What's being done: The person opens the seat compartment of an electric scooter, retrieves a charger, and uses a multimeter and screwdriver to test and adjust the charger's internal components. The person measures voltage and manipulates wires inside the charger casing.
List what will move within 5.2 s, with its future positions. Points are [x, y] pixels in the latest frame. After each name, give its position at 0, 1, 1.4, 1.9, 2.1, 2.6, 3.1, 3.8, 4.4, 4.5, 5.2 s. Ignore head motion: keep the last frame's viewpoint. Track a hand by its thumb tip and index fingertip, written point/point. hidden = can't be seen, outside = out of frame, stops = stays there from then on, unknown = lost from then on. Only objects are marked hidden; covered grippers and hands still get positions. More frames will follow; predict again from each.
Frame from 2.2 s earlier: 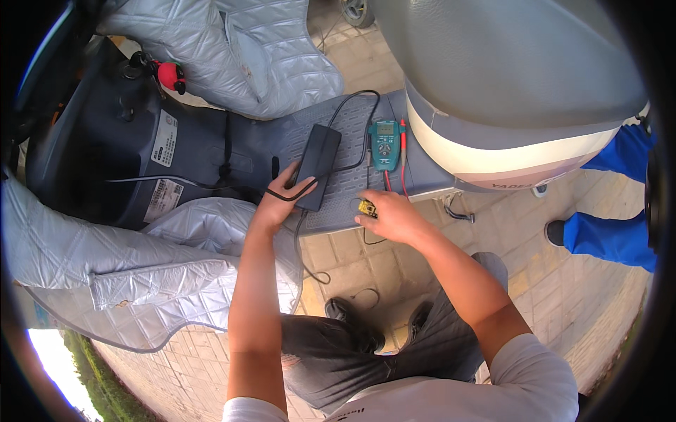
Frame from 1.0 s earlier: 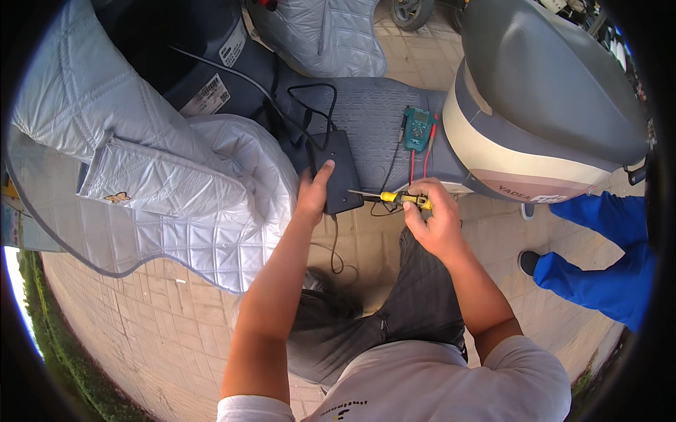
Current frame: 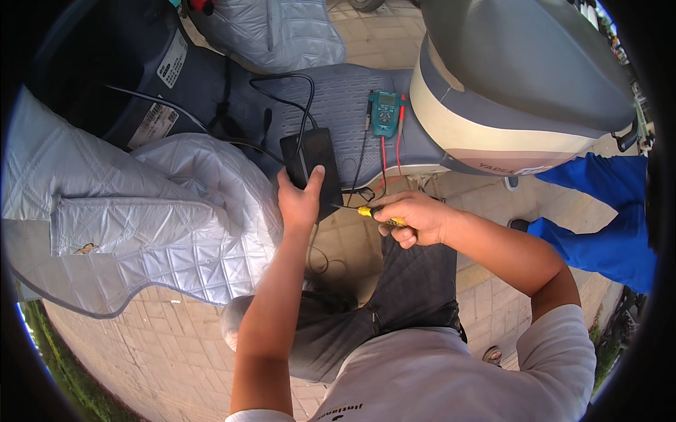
yellow and black screwdriver: [373, 213] [358, 194] [362, 190] [360, 192] [359, 193] [363, 191] [366, 191] [367, 187] [380, 153] [371, 145] [346, 136]
right hand: [374, 212]/[371, 217] [365, 204]/[371, 185] [376, 202]/[368, 184] [370, 197]/[369, 179] [373, 195]/[372, 181] [377, 190]/[373, 179] [384, 199]/[378, 183] [374, 189]/[371, 175] [392, 158]/[391, 147] [386, 148]/[386, 137] [347, 131]/[361, 127]

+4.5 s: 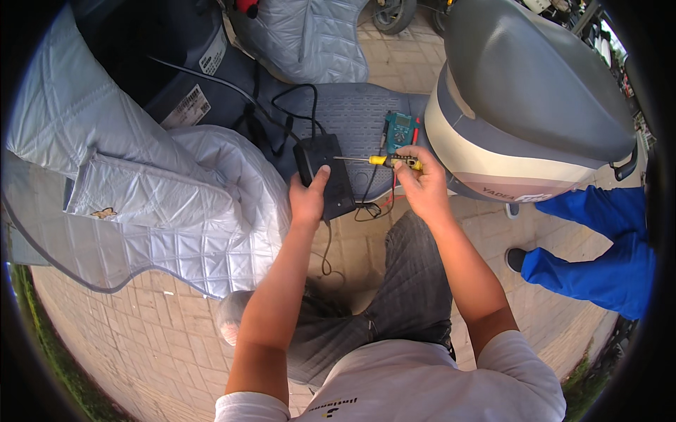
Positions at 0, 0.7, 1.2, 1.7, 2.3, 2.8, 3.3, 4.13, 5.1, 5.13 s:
black battery charger: [325, 176] [328, 177] [330, 177] [327, 175] [327, 160] [332, 158] stops
yellow and black screwdriver: [384, 160] [363, 150] [363, 157] [363, 152] hidden hidden hidden hidden hidden hidden
left hand: [324, 167]/[315, 170] [330, 169]/[315, 169] [334, 171]/[315, 169] [328, 169]/[313, 169] [315, 139]/[311, 141] [420, 236]/[417, 211] [416, 236]/[415, 212] [332, 123]/[334, 114] [332, 126]/[328, 124] [331, 127]/[327, 124]
right hand: [398, 165]/[398, 155] [365, 145]/[377, 143] [372, 167]/[371, 153] [370, 151]/[372, 140] [318, 115]/[325, 99] [312, 97]/[318, 87] [312, 101]/[318, 86] [321, 109]/[316, 97] [316, 114]/[311, 102] [318, 115]/[312, 104]

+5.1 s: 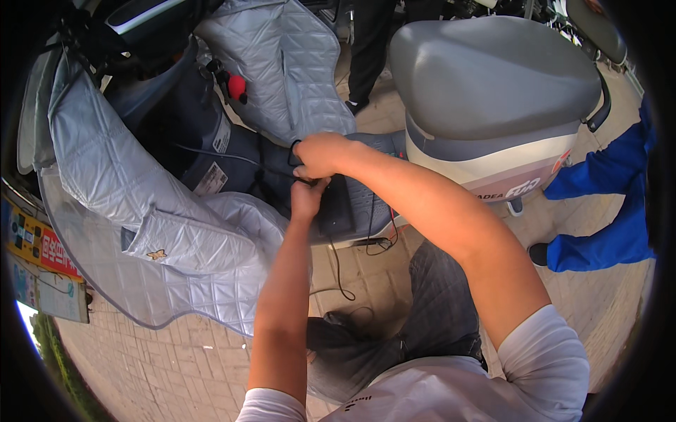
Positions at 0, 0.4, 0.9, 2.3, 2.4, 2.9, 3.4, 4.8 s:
black battery charger: [334, 205] [334, 205] [331, 202] [334, 198] [332, 200] [328, 200] [328, 182] [328, 196]
yellow and black screwdriver: hidden hidden [352, 172] [384, 211] [377, 205] [339, 197] [321, 203] [344, 190]
left hand: [328, 178]/[325, 177] [328, 175]/[324, 172] [326, 224]/[327, 213] [334, 226]/[336, 211] [329, 231]/[328, 216] [333, 238]/[332, 221] [336, 224]/[335, 217] [326, 225]/[326, 214]
right hand: [312, 171]/[307, 162] [309, 167]/[302, 153] [351, 171]/[348, 151] [384, 203]/[387, 187] [379, 198]/[384, 180] [337, 205]/[335, 180] [322, 220]/[313, 198] [336, 211]/[332, 208]

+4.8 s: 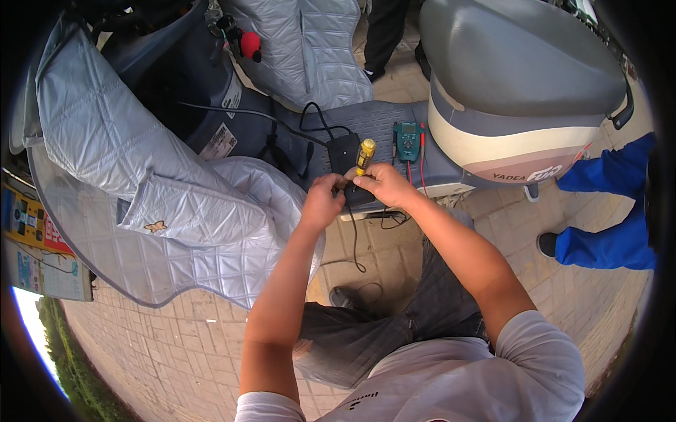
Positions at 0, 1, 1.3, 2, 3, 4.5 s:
black battery charger: [346, 164] [349, 164] [350, 166] [350, 169] [350, 174] [333, 157]
yellow and black screwdriver: [363, 158] [380, 171] [383, 167] [427, 137] [373, 174] [356, 156]
left hand: [341, 194]/[342, 182] [350, 189]/[347, 172] [346, 177]/[347, 166] [341, 162]/[338, 155] [357, 179]/[337, 169] [343, 168]/[321, 152]
right hand: [354, 180]/[349, 177] [374, 190]/[378, 199] [372, 184]/[374, 195] [423, 155]/[432, 157] [365, 188]/[371, 187] [370, 167]/[370, 172]

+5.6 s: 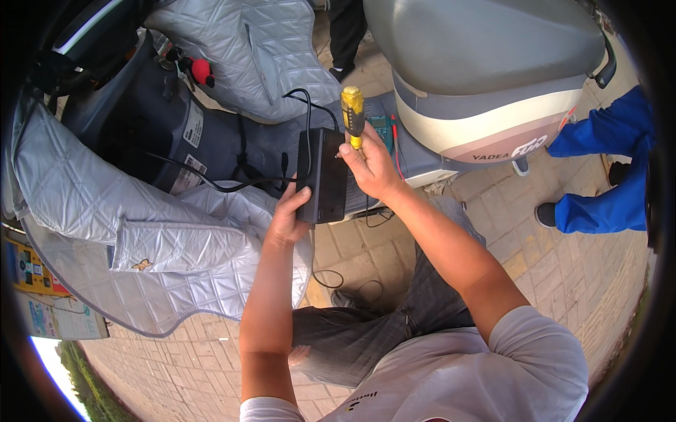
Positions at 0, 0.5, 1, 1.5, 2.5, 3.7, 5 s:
black battery charger: [322, 175] [310, 166] [308, 168] [295, 174] [296, 198] [305, 187] [324, 194]
yellow and black screwdriver: [354, 119] [377, 115] [378, 168] [379, 178] [331, 167] [391, 133] [290, 176]
left hand: [308, 189]/[312, 168] [318, 179]/[299, 153] [320, 182]/[294, 161] [288, 176]/[288, 166] [266, 218]/[287, 197] [277, 200]/[301, 190] [328, 206]/[310, 185]
right hand: [340, 147]/[345, 144] [364, 136]/[363, 143] [376, 189]/[380, 196] [371, 197]/[373, 198] [337, 182]/[345, 176] [397, 152]/[408, 149] [320, 194]/[321, 184]

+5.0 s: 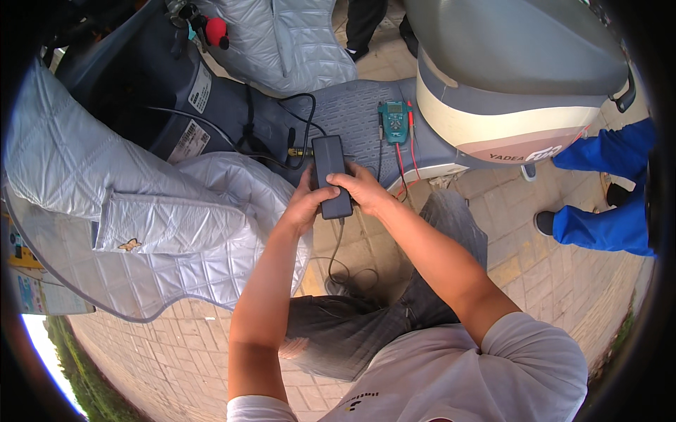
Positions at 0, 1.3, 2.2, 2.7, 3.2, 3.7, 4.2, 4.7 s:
black battery charger: [332, 176] [349, 188] [367, 188] [366, 187] [389, 198] [404, 204] [406, 211] [385, 197]
yellow and black screwdriver: [300, 152] [300, 152] [300, 152] [300, 152] [300, 152] [300, 152] [300, 152] [324, 143]
black charger cover: hidden [328, 191] [344, 188] [322, 184] [299, 167] [306, 101] [317, 101] [313, 111]
left hand: [336, 189]/[317, 165] [320, 161]/[333, 163] [368, 182]/[340, 160] [332, 168]/[322, 163] [313, 158]/[284, 139] [322, 109]/[288, 89] [319, 121]/[306, 100] [319, 166]/[316, 152]
right hand: [329, 176]/[329, 165] [346, 178]/[348, 153] [373, 158]/[357, 159] [388, 152]/[358, 161] [415, 157]/[366, 164] [433, 161]/[380, 164] [435, 168]/[382, 174] [408, 165]/[373, 172]

